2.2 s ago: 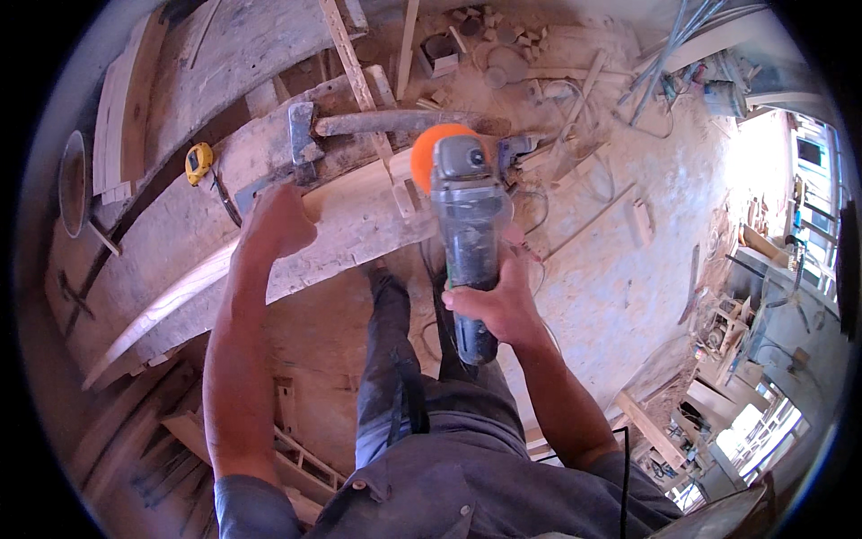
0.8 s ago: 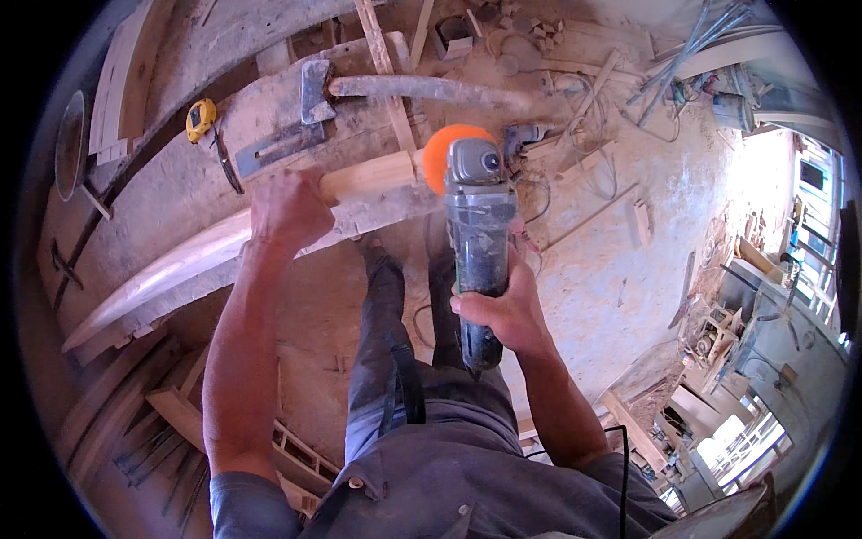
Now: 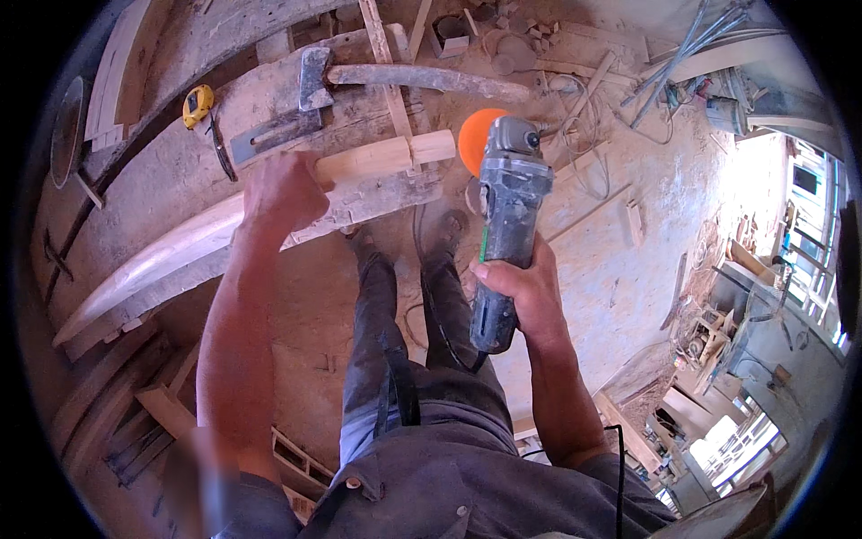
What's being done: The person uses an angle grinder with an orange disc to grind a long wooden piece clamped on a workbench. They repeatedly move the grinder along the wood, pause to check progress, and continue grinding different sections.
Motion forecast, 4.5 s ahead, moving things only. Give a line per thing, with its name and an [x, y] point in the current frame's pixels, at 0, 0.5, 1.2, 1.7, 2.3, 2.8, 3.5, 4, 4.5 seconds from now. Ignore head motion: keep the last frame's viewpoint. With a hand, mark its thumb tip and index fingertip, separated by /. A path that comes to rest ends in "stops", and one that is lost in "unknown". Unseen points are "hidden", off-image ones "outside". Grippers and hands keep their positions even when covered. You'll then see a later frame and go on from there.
angle grinder with orange disc: [508, 218] [504, 213] [467, 218] [464, 217] [465, 226] [473, 222] [466, 218] [552, 235] [564, 235]
long curved wooden piece: [232, 216] [232, 198] [241, 209] [238, 208] [239, 206] [223, 210] [261, 194] [230, 215] [235, 221]
left hand: [320, 184]/[313, 176] [309, 169]/[308, 159] [302, 185]/[310, 164] [310, 183]/[313, 164] [311, 189]/[312, 182] [299, 191]/[302, 182] [286, 206]/[290, 194] [305, 188]/[307, 178] [443, 245]/[437, 229]
right hand: [476, 270]/[484, 238] [472, 267]/[477, 236] [450, 276]/[456, 239] [447, 279]/[452, 242] [443, 291]/[453, 255] [449, 287]/[459, 248] [447, 286]/[452, 243] [518, 280]/[525, 251] [536, 285]/[527, 245]

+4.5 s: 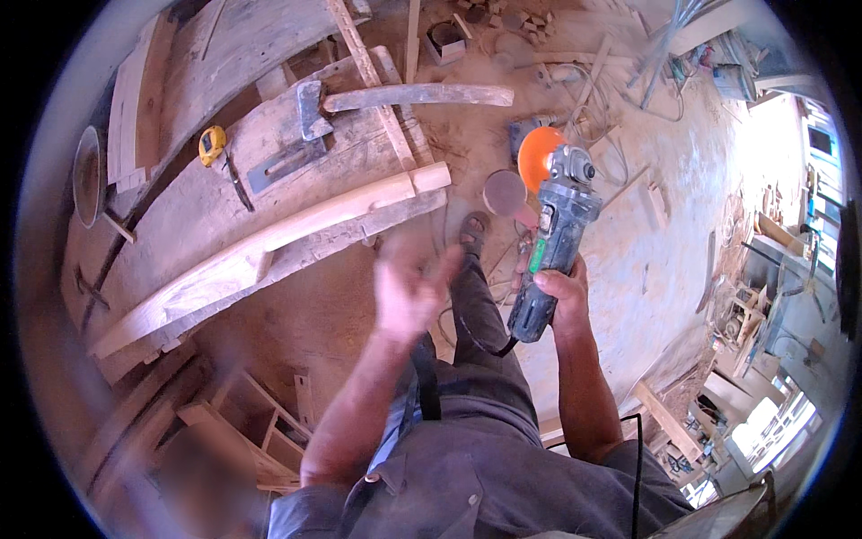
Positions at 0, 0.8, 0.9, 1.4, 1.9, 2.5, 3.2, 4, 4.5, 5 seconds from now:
angle grinder with orange disc: [560, 226] [569, 110] [513, 18] outside [255, 2] [291, 0] stops
long curved wooden piece: [256, 247] [194, 285] [197, 285] [191, 278] [234, 266] [242, 270] hidden hidden [274, 272] [281, 245]
brass tube sleeve: hidden hidden hidden hidden hidden [440, 89] [440, 89] [461, 116] [497, 163] [502, 160]
left hand: [447, 249]/[442, 234] [344, 190]/[332, 175] [331, 199]/[321, 193] [332, 214]/[327, 217] [325, 236]/[315, 230] [300, 240]/[292, 250] [287, 234]/[275, 253] [290, 206]/[279, 220] [299, 223]/[289, 231] [333, 195]/[331, 206]
right hand: [540, 278]/[531, 239] [574, 193]/[566, 132] [522, 106]/[533, 37] outside [332, 17]/[285, 7] [490, 132]/[488, 126] [441, 116]/[440, 113] [447, 146]/[447, 140] [496, 191]/[492, 183] [516, 162]/[506, 153]

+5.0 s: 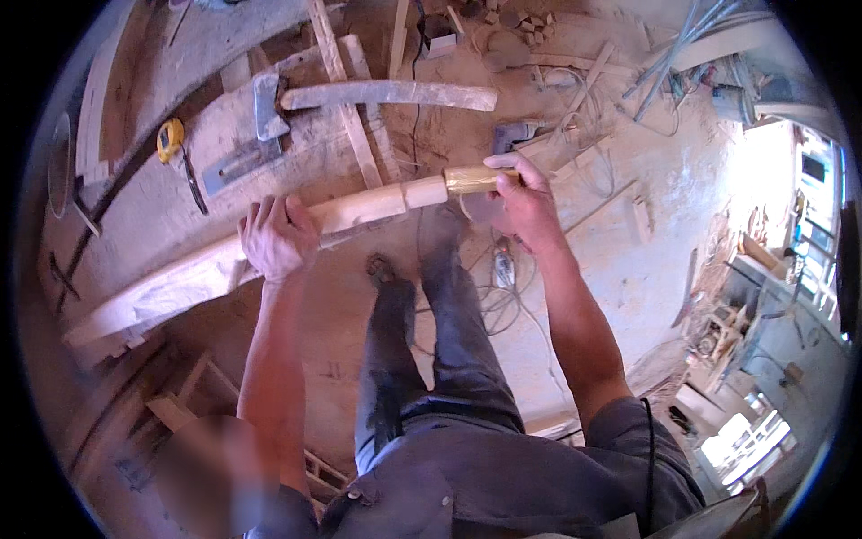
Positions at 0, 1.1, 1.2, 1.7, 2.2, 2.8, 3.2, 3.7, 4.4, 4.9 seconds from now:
long curved wooden piece: [236, 253] [254, 237] [254, 237] [258, 233] [262, 231] [257, 230] [216, 251] [161, 278] [156, 292] [153, 290]
brass tube sleeve: [477, 179] [476, 197] [478, 199] [477, 200] [472, 203] [472, 207] [476, 210] [383, 59] [235, 15] [235, 15]
left hand: [292, 200]/[290, 212] [320, 202]/[316, 214] [321, 204]/[316, 214] [321, 203]/[317, 215] [319, 202]/[316, 214] [320, 206]/[317, 217] [326, 215]/[323, 221] [345, 205]/[339, 210] [370, 210]/[363, 207] [370, 206]/[362, 214]
right hand: [495, 177]/[485, 166] [483, 210]/[476, 181] [483, 210]/[476, 182] [489, 205]/[477, 183] [490, 217]/[476, 193] [497, 210]/[482, 197] [506, 213]/[483, 201] [349, 71]/[376, 66] [199, 56]/[213, 25] outside

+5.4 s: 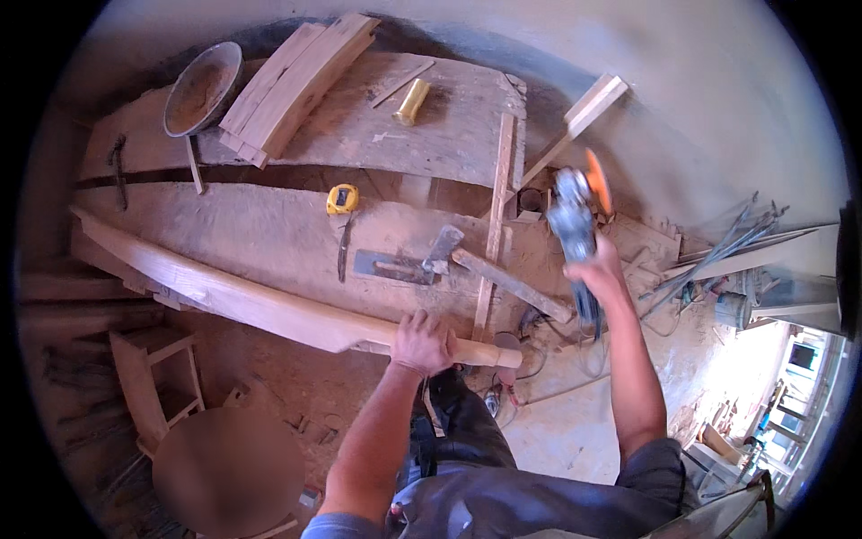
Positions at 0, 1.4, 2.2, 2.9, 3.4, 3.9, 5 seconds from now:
angle grinder with orange disc: [576, 232] [538, 436] [512, 417] [522, 424] [510, 411] [517, 404] [515, 400]
long curved wooden piece: [283, 313] [382, 350] [382, 350] [382, 350] [382, 350] [361, 340] [358, 337]
left hand: [449, 333]/[441, 334] [534, 437]/[532, 446] [427, 352]/[428, 350] [512, 420]/[511, 436] [412, 342]/[407, 314] [406, 341]/[400, 311] [375, 328]/[395, 309]
right hand: [568, 269]/[575, 245] [522, 469]/[516, 444] [490, 453]/[491, 429] [497, 462]/[496, 435] [485, 445]/[493, 425] [488, 437]/[495, 418] [491, 434]/[499, 413]

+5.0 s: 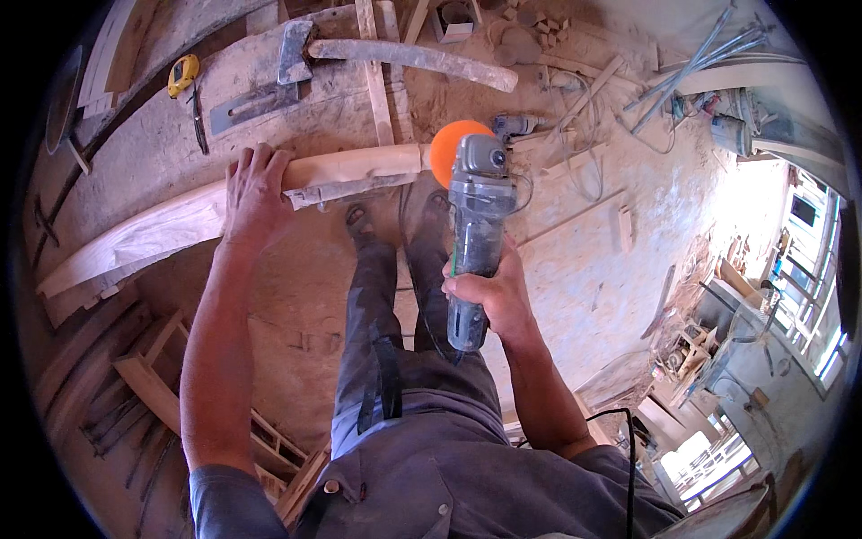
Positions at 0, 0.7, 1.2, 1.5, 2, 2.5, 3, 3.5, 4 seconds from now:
angle grinder with orange disc: [478, 224] [491, 212] [485, 208] [474, 212] [486, 233] [490, 223] [497, 218] [501, 210] [491, 220]
left hand: [270, 192]/[284, 158] [270, 192]/[289, 157] [271, 191]/[289, 159] [273, 190]/[289, 158] [282, 178]/[285, 162] stops
right hand: [453, 281]/[461, 248] [468, 257]/[470, 241] [459, 245]/[465, 234] [448, 256]/[456, 234] [458, 291]/[466, 257] [457, 284]/[465, 252] [472, 268]/[476, 239] [477, 261]/[478, 237] [466, 274]/[469, 244]

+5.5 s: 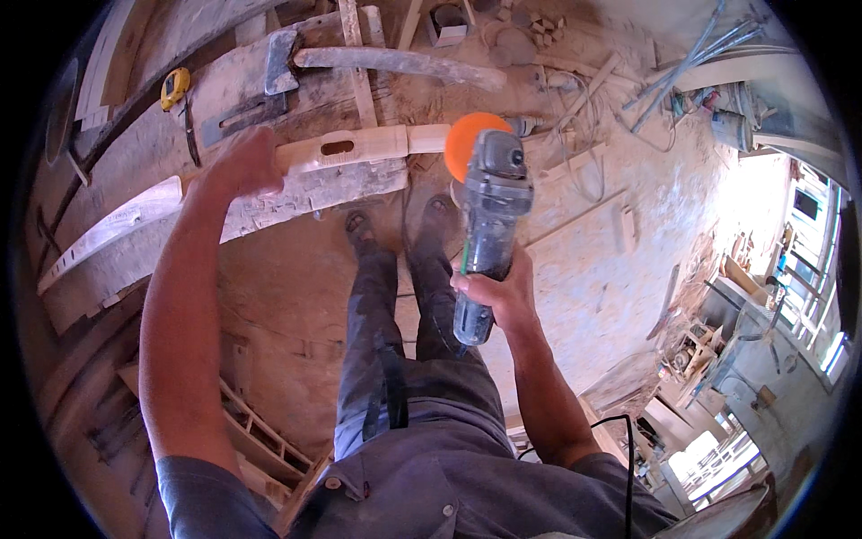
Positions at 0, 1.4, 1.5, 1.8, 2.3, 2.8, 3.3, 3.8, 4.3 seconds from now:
angle grinder with orange disc: [492, 221] [481, 238] [483, 239] [471, 235] [466, 239] stops
long curved wooden piece: [197, 179] [210, 185] [209, 189] [216, 188] [220, 193] [223, 198] [227, 195] [220, 193] [204, 191]
left hand: [270, 177]/[269, 160] [279, 186]/[276, 175] [279, 186]/[276, 176] [291, 185]/[283, 175] [294, 189]/[288, 171] [290, 196]/[292, 171] [301, 195]/[296, 176] [289, 196]/[293, 179] [290, 183]/[285, 176]
right hand: [459, 283]/[467, 244] [455, 300]/[461, 264] [459, 300]/[464, 265] [452, 297]/[455, 259] [447, 302]/[453, 267] [450, 297]/[456, 262] [455, 295]/[459, 262] [450, 300]/[456, 259] [452, 309]/[460, 267]

